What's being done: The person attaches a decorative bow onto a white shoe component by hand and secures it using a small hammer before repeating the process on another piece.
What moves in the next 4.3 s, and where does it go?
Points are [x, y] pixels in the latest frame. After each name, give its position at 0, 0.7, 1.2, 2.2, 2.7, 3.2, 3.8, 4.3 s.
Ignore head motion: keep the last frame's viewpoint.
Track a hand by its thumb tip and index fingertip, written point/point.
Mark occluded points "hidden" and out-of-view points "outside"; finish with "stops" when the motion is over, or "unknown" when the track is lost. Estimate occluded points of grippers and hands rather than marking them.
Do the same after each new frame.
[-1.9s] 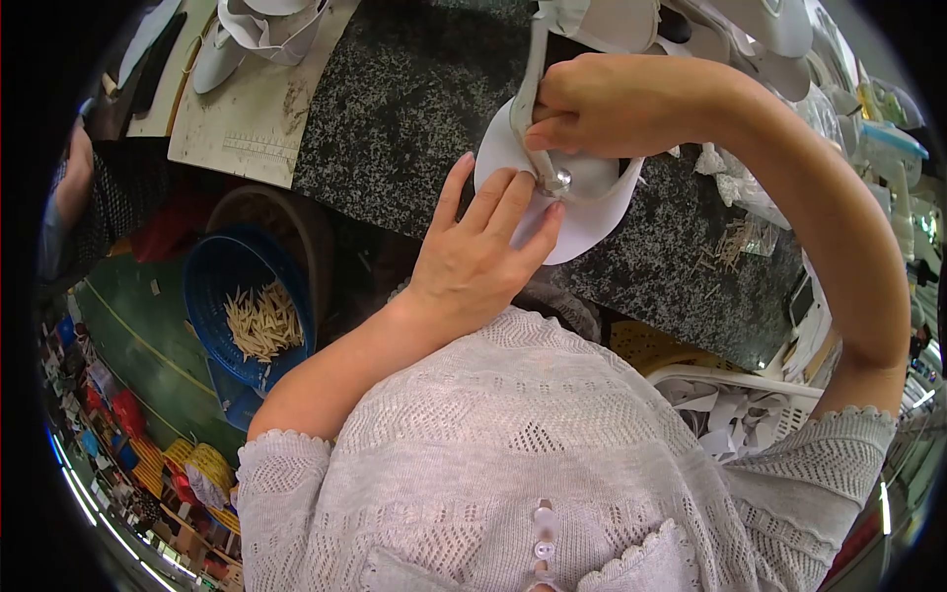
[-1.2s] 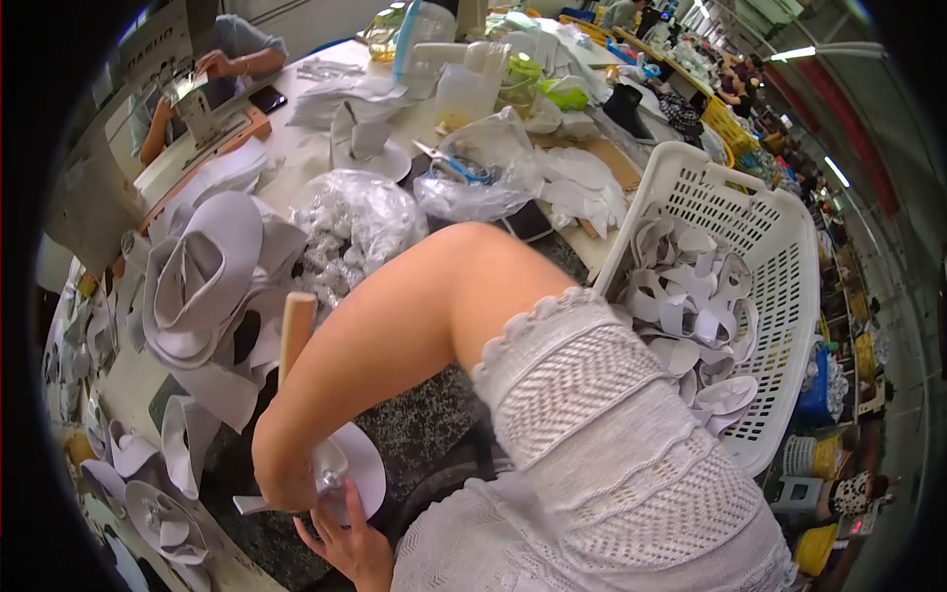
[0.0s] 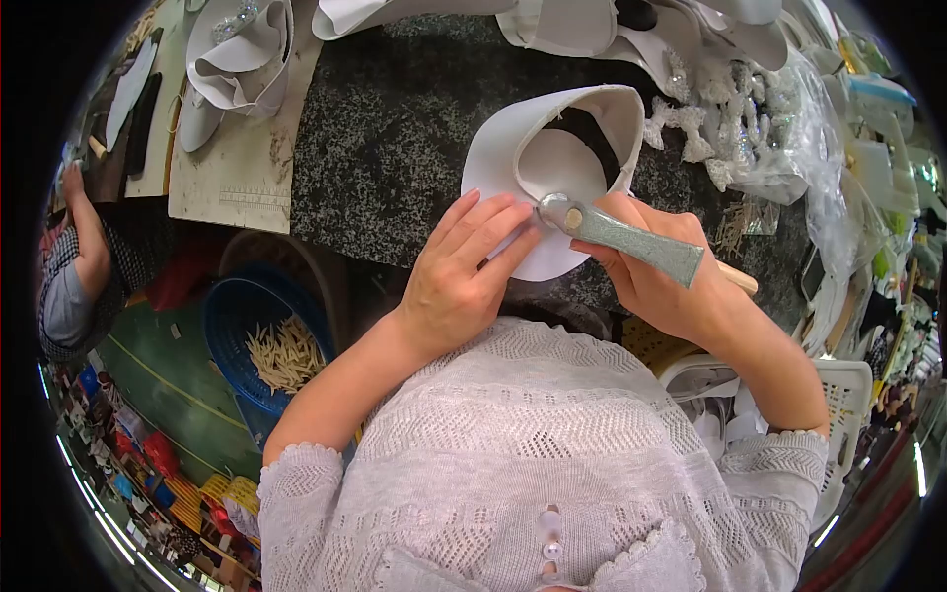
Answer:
small hammer with wooden handle: [629, 241] [652, 251] [722, 288] [626, 294] [622, 284] [634, 275] [615, 281] [621, 262]
white shoe upper with bow: [550, 170] [565, 174] [537, 201] [542, 222] [538, 217] [536, 218] [534, 213] [530, 213]
left hand: [489, 259]/[535, 230] [506, 278]/[544, 234] [582, 246]/[581, 207] [517, 274]/[549, 237] [512, 271]/[543, 229] [515, 267]/[544, 226] [508, 271]/[538, 226] [516, 263]/[542, 225]
right hand: [586, 246]/[598, 224] [609, 258]/[622, 238] [678, 283]/[690, 270] [598, 292]/[612, 270] [606, 287]/[612, 253] [601, 269]/[604, 248] [598, 279]/[603, 245] [593, 254]/[598, 240]

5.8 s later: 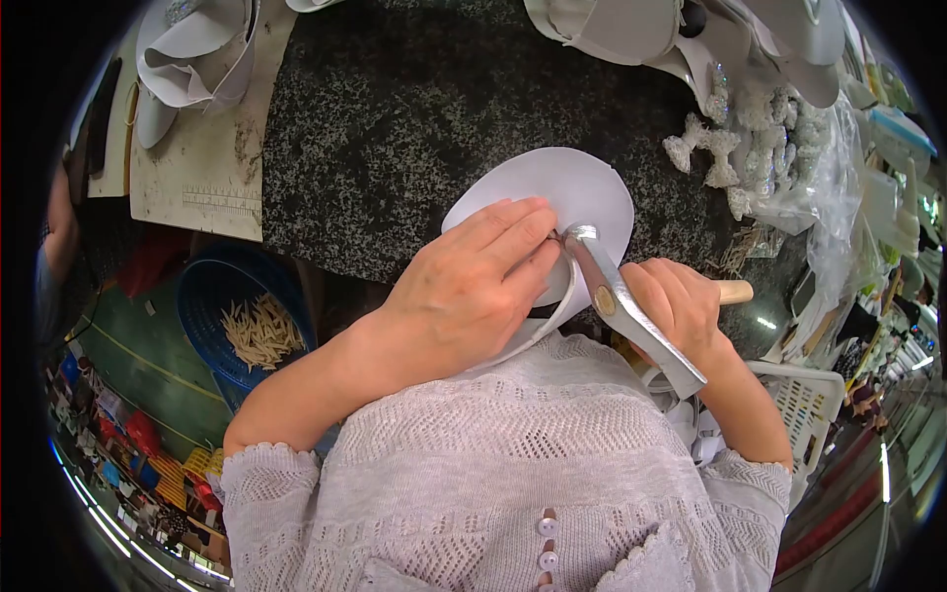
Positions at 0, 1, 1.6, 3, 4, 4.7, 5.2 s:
small hammer with wooden handle: [629, 308] [659, 274] [659, 271] [740, 286] [740, 286] [740, 286] [696, 260]
white shoe upper with bow: [542, 237] [541, 250] [545, 270] [590, 255] hidden hidden hidden
plain white shoe upper: [314, 4] [314, 4] [314, 4] [314, 4] [314, 4] outside [472, 181]
left hand: [528, 284]/[552, 249] [528, 289]/[549, 252] [500, 269]/[537, 229] [566, 178]/[573, 194] unknown
right hand: [616, 304]/[623, 270] [605, 270]/[618, 252] [604, 263]/[614, 253] [637, 247]/[671, 226] [642, 242]/[637, 221] [659, 53]/[667, 17] [698, 285]/[719, 262]

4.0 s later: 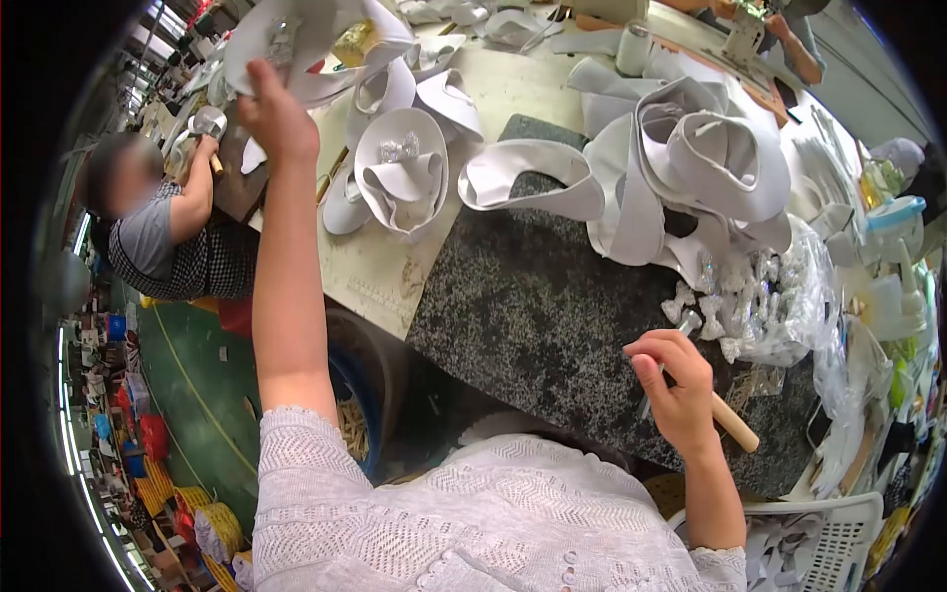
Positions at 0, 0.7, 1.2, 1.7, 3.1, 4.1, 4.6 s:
small hammer with wooden handle: [710, 403] [710, 403] [716, 399] [684, 336] stops
white shoe upper with bow: [303, 41] [453, 99] stops
plain white shoe upper: [530, 178] [516, 187] [547, 336] [559, 303] stops
glittery silver bow: [731, 349] [731, 349] [731, 349] [722, 326] [693, 383] [662, 377] [661, 357]
thin metal fastening pin: hidden hidden hidden hidden [744, 417] [701, 387] [667, 364]
left hand: [261, 56]/[272, 55] [492, 264]/[513, 117] [546, 300]/[559, 269] [559, 265]/[560, 226] [686, 384]/[691, 357] [663, 388]/[679, 361] [654, 358]/[667, 335]
right hand: [633, 358]/[632, 349] [616, 259]/[613, 245] [697, 412]/[709, 389] [712, 332]/[725, 325] [743, 426]/[750, 422] [744, 385]/[745, 369] [681, 369]/[671, 363]

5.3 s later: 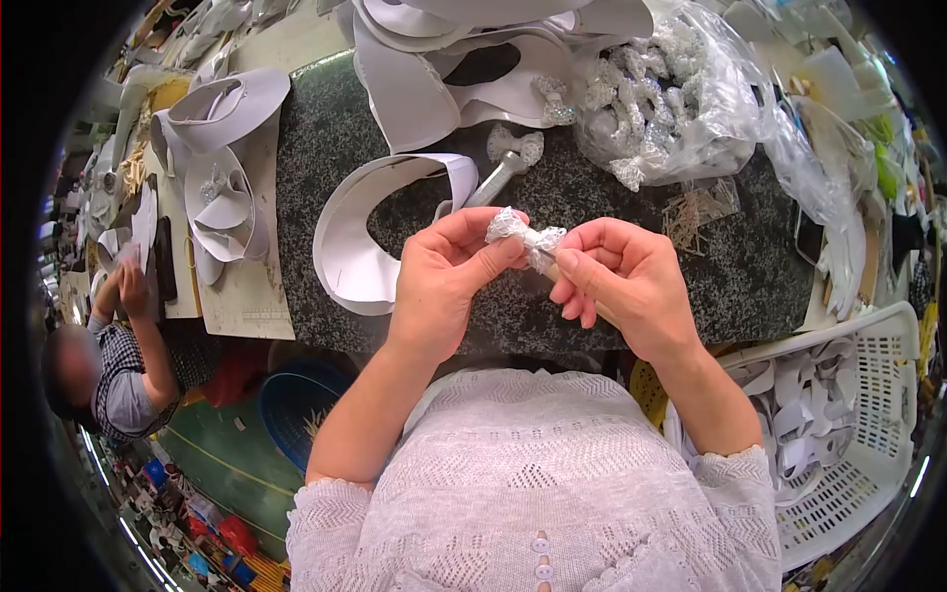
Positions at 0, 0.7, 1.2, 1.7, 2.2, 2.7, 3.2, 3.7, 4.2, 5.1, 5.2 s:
glittery silver bow: [527, 238] [528, 243] [529, 246] [526, 248] [521, 241] [529, 258] [523, 270] [516, 285] [507, 286] [507, 296] [503, 296]
left hand: [512, 242]/[519, 216] [521, 248]/[525, 222] [522, 246]/[528, 227] [503, 241]/[533, 237] [496, 234]/[528, 231] [508, 238]/[535, 240] [503, 244]/[535, 249] [496, 256]/[530, 267] [495, 270]/[532, 265] [493, 266]/[539, 274] [490, 269]/[536, 274]
right hand: [563, 249]/[555, 256] [562, 254]/[555, 258] [564, 253]/[554, 259] [550, 266]/[545, 264] [535, 262]/[556, 234] [548, 274]/[561, 249] [528, 292]/[551, 258] [517, 319]/[521, 257] [515, 323]/[519, 268] [512, 316]/[512, 275] [512, 310]/[512, 272]

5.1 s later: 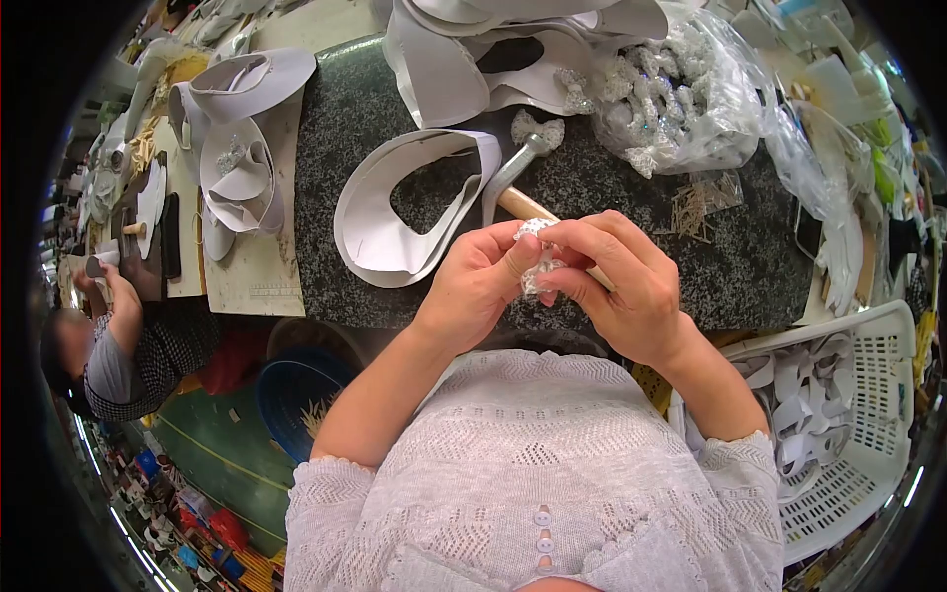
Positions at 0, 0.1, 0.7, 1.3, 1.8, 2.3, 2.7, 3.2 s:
plain white shoe upper: [411, 204] [411, 204] [411, 204] [411, 204] [411, 204] [411, 204] [496, 232] hidden
glittery silver bow: [536, 259] [532, 258] [531, 247] [523, 238] [474, 246] [281, 292] [395, 231] hidden
left hand: [524, 229]/[564, 243] [521, 232]/[561, 243] [516, 221]/[558, 230] [504, 209]/[546, 222] [458, 228]/[498, 232] [290, 258]/[304, 248] [356, 272]/[391, 223] [435, 299]/[440, 231]
right hand: [540, 277]/[544, 235] [541, 271]/[544, 233] [537, 265]/[543, 226] [533, 250]/[538, 213] [502, 272]/[458, 247] [312, 284]/[267, 285] [405, 233]/[367, 229] [496, 294]/[458, 289]

